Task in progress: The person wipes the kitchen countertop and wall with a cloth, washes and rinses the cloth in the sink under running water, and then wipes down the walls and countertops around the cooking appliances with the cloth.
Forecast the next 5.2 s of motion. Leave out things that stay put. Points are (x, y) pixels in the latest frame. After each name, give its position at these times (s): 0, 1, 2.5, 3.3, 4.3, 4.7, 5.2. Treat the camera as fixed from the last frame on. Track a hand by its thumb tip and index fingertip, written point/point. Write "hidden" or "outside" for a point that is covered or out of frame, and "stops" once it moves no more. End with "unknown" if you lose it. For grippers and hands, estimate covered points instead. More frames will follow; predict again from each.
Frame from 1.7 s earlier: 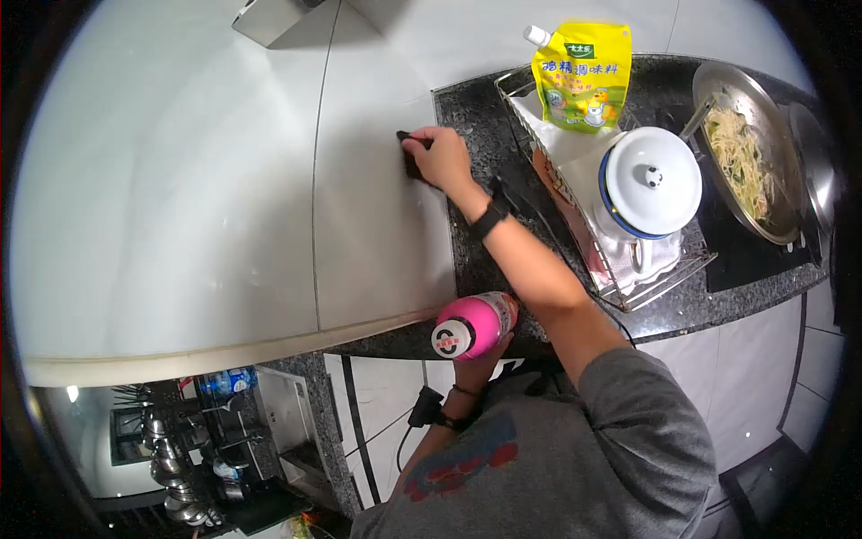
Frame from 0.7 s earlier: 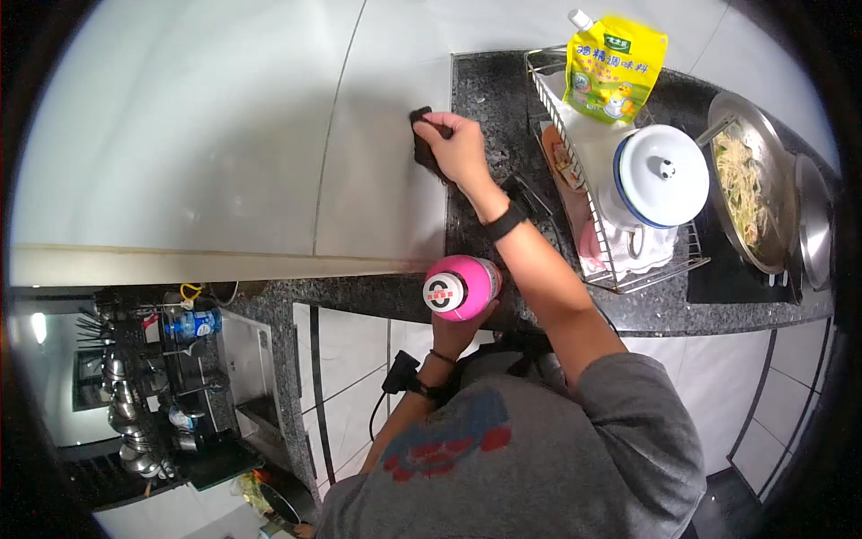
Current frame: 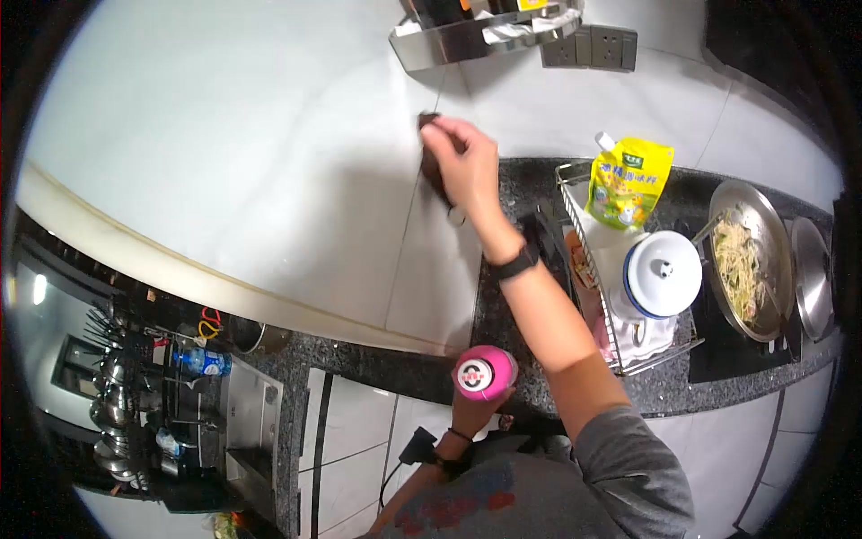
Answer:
dark brown cloth: (434, 162) (407, 120) (353, 107) (317, 92) hidden hidden (52, 161)
left hand: (511, 392)/(486, 363) (481, 404)/(456, 378) (412, 354)/(335, 347) (414, 355)/(332, 348) (413, 359)/(332, 350) stops
right hand: (430, 129)/(436, 123) (406, 81)/(418, 75) (326, 65)/(345, 58) (290, 59)/(311, 46) unknown

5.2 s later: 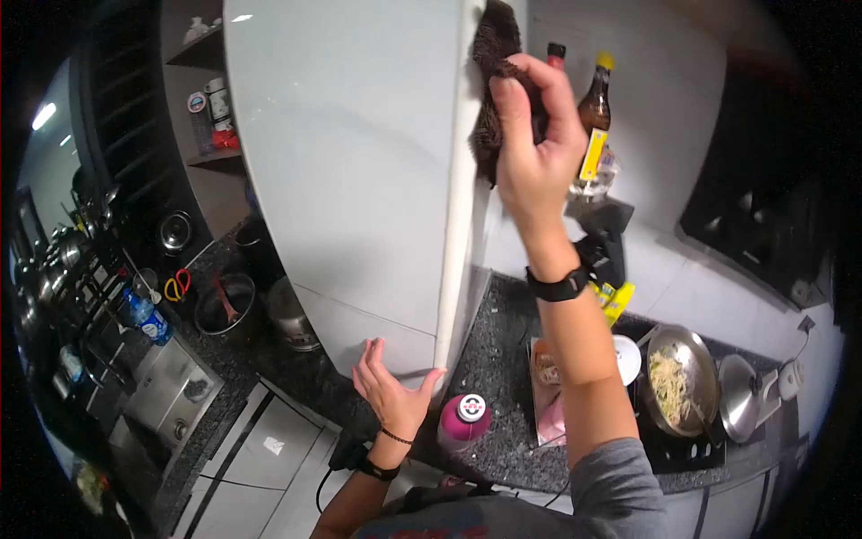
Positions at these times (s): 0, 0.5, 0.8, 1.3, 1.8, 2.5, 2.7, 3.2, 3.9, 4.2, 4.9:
dark brown cloth: (496, 92) (500, 220) (503, 211) (503, 212) (490, 260) (538, 186) (540, 188) (512, 268) (499, 312) (503, 307) (487, 351)
left hand: (442, 371)/(380, 340) (441, 371)/(386, 340) (439, 373)/(385, 341) (438, 373)/(388, 340) (439, 371)/(388, 342) (440, 370)/(391, 341) (437, 370)/(390, 341) (438, 368)/(384, 341) (429, 376)/(377, 344) (421, 381)/(393, 360) (437, 377)/(387, 346)
right hand: (494, 89)/(504, 70) (501, 222)/(505, 216) (509, 203)/(510, 205) (519, 179)/(525, 176) (490, 251)/(492, 249) (521, 190)/(515, 180) (539, 198)/(533, 190) (514, 259)/(522, 260) (484, 316)/(500, 304) (489, 300)/(505, 292) (479, 362)/(485, 350)

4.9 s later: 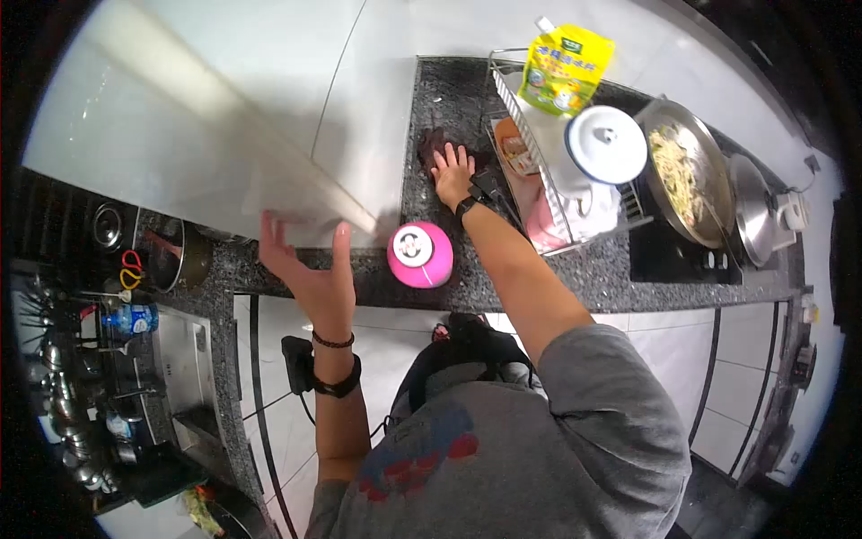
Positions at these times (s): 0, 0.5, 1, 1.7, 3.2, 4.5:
dark brown cloth: (440, 151) (462, 213) (512, 279) (591, 262) (535, 221) (553, 151)
wire rack with enamel pot and seasoning pouch: (563, 162) (563, 162) (563, 162) (550, 163) (452, 107) (452, 107)
left hand: (346, 229)/(265, 220) (435, 297)/(360, 256) (521, 326)/(476, 317) (539, 255)/(525, 250) (356, 292)/(374, 291) (364, 292)/(367, 304)
right hand: (434, 167)/(437, 151) (459, 228)/(456, 217) (515, 302)/(515, 287) (581, 254)/(586, 225) (543, 231)/(546, 206) (555, 165)/(558, 148)

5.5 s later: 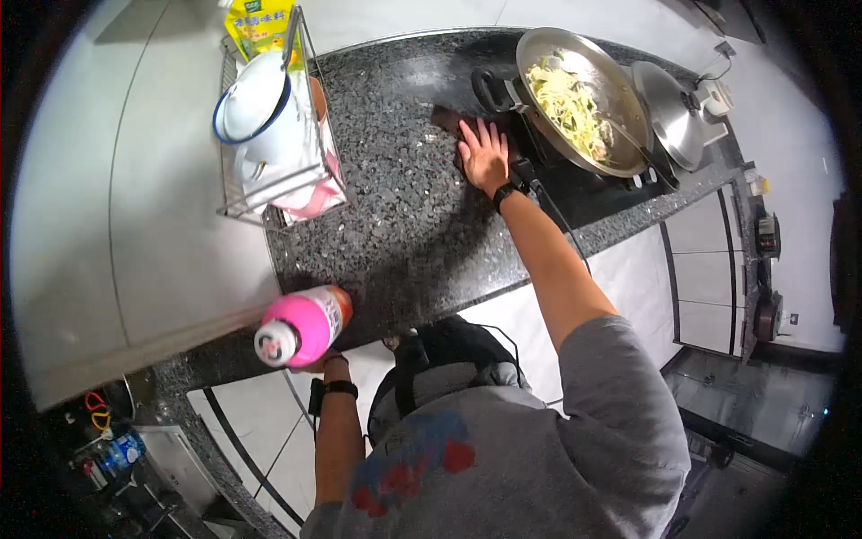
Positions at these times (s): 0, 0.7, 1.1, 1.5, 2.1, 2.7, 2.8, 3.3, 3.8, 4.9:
dark brown cloth: (469, 132) (468, 84) (493, 192) (525, 268) (565, 243) (659, 208) (668, 205) (693, 201) (712, 192) (718, 137)
left hand: (303, 344)/(298, 358) (306, 362)/(295, 368) (284, 344)/(287, 354) (442, 317)/(440, 303) (568, 245)/(558, 243) (657, 215)/(653, 211) (666, 213)/(663, 209) (688, 208)/(686, 204) (708, 191)/(706, 188) (719, 164)/(715, 161)
right hand: (462, 145)/(464, 122) (457, 91)/(461, 78) (467, 208)/(471, 185) (534, 274)/(540, 252) (585, 421)/(579, 421) (650, 316)/(640, 316) (655, 312)/(645, 313) (652, 343)/(643, 349) (671, 317)/(666, 320) (723, 151)/(721, 144)

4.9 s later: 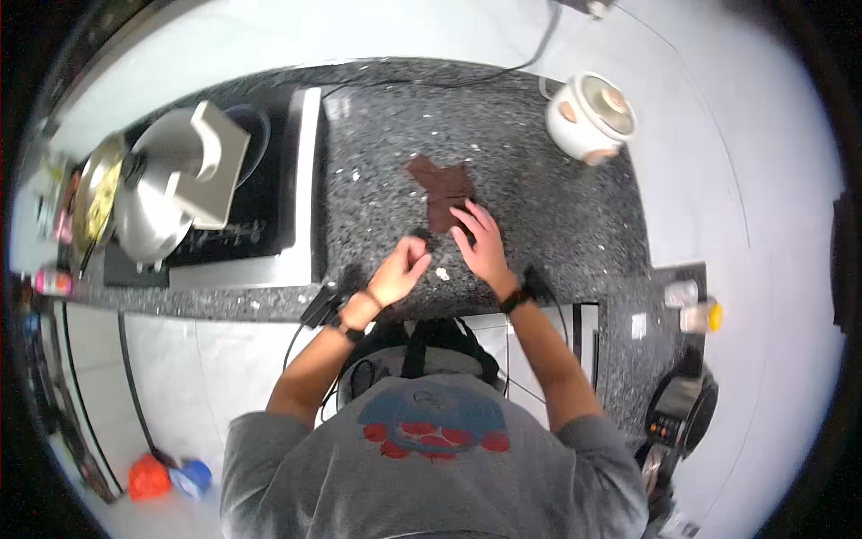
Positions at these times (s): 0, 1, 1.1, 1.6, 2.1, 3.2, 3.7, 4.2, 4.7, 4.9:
dark brown cloth: (443, 190) (381, 90) (379, 89) (397, 197) (386, 186) (391, 200) (524, 201) (510, 108) (516, 131) (533, 178)
left hand: (427, 260)/(419, 250) (244, 314)/(273, 325) (244, 316)/(274, 323) (246, 315)/(271, 319) (248, 314)/(270, 321) (223, 315)/(212, 332) (778, 386)/(778, 396) (697, 157)/(731, 161) (744, 302)/(773, 318) (790, 349)/(792, 410)
right hand: (460, 228)/(460, 209) (350, 104)/(344, 89) (349, 103)/(343, 87) (379, 235)/(359, 217) (363, 202)/(367, 168) (380, 227)/(369, 201) (509, 204)/(516, 181) (498, 101)/(507, 89) (505, 134)/(509, 118) (519, 183)/(525, 163)

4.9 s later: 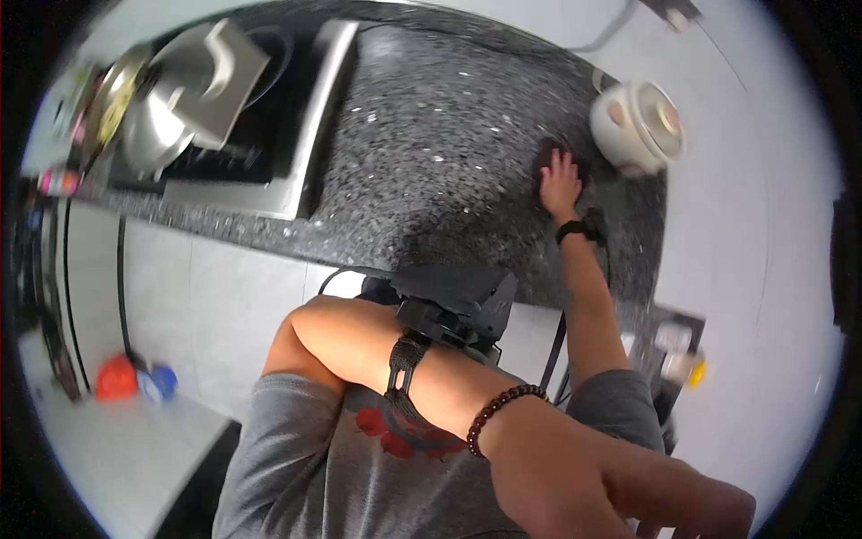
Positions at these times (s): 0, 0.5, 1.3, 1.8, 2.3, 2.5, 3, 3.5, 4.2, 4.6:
dark brown cloth: (560, 168) (570, 257) (629, 196) (571, 269) (611, 228) (628, 204) (621, 207) (568, 280) (633, 222) (630, 222)
small white slow cooker: (637, 127) (637, 127) (637, 127) (637, 127) (637, 127) (637, 127) (637, 127) (637, 127) (638, 126) (611, 123)
right hand: (543, 169)/(555, 151) (553, 256)/(572, 240) (624, 188)/(636, 180) (555, 267)/(575, 253) (598, 219)/(616, 210) (620, 194)/(634, 187) (610, 199)/(627, 194) (551, 279)/(575, 265) (624, 216)/(641, 214) (622, 215)/(640, 212)

